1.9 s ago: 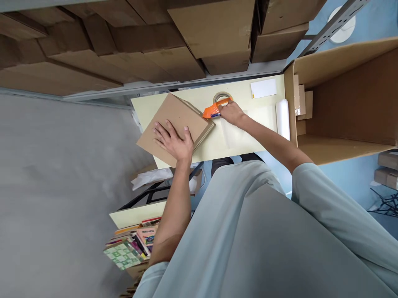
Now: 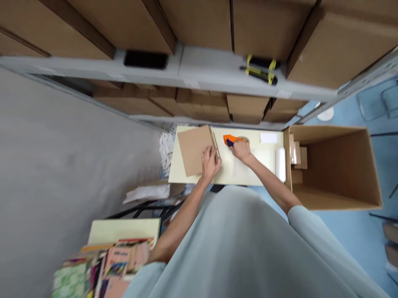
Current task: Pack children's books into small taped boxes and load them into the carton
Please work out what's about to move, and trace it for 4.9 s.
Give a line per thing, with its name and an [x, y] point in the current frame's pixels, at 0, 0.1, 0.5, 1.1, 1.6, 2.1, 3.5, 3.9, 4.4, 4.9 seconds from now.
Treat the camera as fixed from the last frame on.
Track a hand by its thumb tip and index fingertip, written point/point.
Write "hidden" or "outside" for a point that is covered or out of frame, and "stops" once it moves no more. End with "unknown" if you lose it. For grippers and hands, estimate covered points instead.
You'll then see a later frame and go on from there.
orange and blue tape dispenser: [234, 142] [232, 132] [213, 60] hidden hidden hidden [220, 67] stops
left hand: [218, 158]/[219, 149] [220, 146]/[220, 136] [216, 89]/[219, 67] [208, 168]/[208, 161] [215, 171]/[213, 162] [216, 171]/[215, 161] [186, 169]/[190, 162] [180, 148]/[184, 154] [190, 158]/[190, 155] [186, 155]/[189, 154]
right hand: [232, 146]/[236, 146] [229, 135]/[236, 132] [218, 71]/[220, 65] [228, 141]/[228, 134] [218, 164]/[217, 161] [219, 162]/[218, 161] [227, 160]/[224, 160] [220, 147]/[221, 150] [225, 161]/[227, 151] [223, 154]/[224, 151]

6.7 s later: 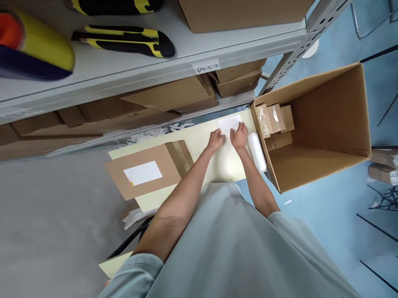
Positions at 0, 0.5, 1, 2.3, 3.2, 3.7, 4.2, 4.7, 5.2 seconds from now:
white adhesive label with yellow corner: [229, 124] [231, 125] [246, 121] [248, 142] [68, 257] outside outside outside outside
left hand: [224, 135]/[224, 132] [224, 127]/[227, 128] [238, 132]/[239, 119] [234, 131]/[238, 132] [72, 250]/[109, 226] outside/[60, 251] outside/[55, 285] outside/[74, 275] [85, 293]/[102, 264]
right hand: [232, 129]/[238, 121] [227, 123]/[234, 119] [254, 115]/[253, 110] [245, 146]/[244, 136] [95, 250]/[125, 221] [24, 287]/[85, 248] outside/[65, 271] outside/[86, 264] [55, 289]/[113, 255]

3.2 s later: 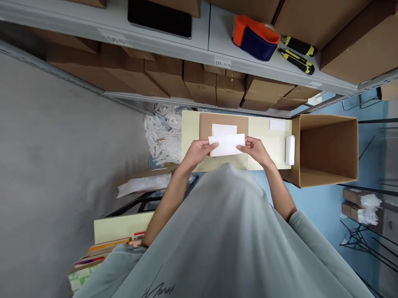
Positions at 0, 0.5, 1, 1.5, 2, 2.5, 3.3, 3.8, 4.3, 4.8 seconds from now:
white adhesive label with yellow corner: [226, 145] [217, 131] [221, 127] [232, 131] [247, 135] [273, 140] [325, 195] [281, 156] [221, 150] [224, 153]
white label backing paper: hidden hidden hidden hidden hidden hidden hidden hidden [147, 137] [55, 126]
left hand: [222, 144]/[219, 148] [211, 146]/[219, 141] [222, 158]/[220, 156] [233, 158]/[230, 156] [249, 160]/[243, 156] [274, 161]/[267, 160] [315, 195]/[306, 195] [273, 168]/[270, 172] [150, 140]/[150, 142] [182, 123]/[187, 127]
right hand: [234, 149]/[237, 146] [217, 146]/[223, 148] [218, 144]/[226, 151] [231, 146]/[233, 153] [247, 147]/[246, 155] [273, 152]/[268, 153] [306, 198]/[330, 203] [278, 171]/[274, 174] [238, 157]/[238, 159] [235, 160]/[235, 161]

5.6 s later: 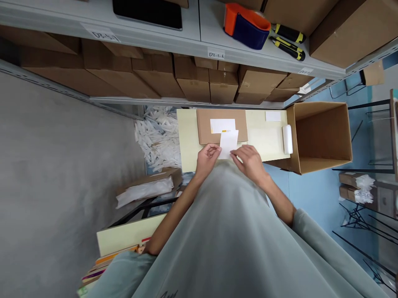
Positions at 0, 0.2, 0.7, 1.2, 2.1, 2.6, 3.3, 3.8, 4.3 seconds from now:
white adhesive label with yellow corner: [228, 143] [234, 146] [242, 145] [239, 143] [231, 137] [224, 123] [222, 126] stops
left hand: [223, 148]/[218, 150] [226, 151]/[222, 152] [235, 150]/[232, 151] [228, 141]/[225, 142] [219, 137]/[216, 139] [210, 125]/[210, 126] stops
right hand: [231, 154]/[228, 155] [244, 140]/[240, 140] [254, 140]/[250, 142] [254, 141]/[253, 143] [249, 136]/[248, 137] [237, 122]/[238, 123] [236, 126]/[235, 126] stops

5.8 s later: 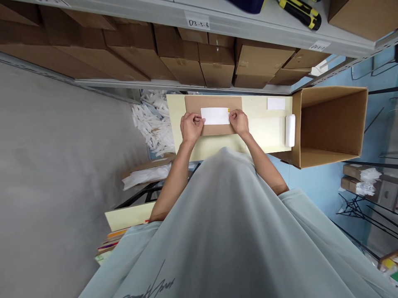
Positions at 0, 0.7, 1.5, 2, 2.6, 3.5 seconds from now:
left hand: [202, 120]/[201, 119] [207, 117]/[199, 115] [199, 107]/[197, 110] [218, 123]/[211, 109] [216, 119]/[214, 106] [206, 136]/[197, 126]
right hand: [232, 116]/[230, 118] [226, 114]/[231, 114] [228, 106]/[230, 111] [222, 123]/[223, 110] [222, 120]/[220, 107] [235, 136]/[236, 126]

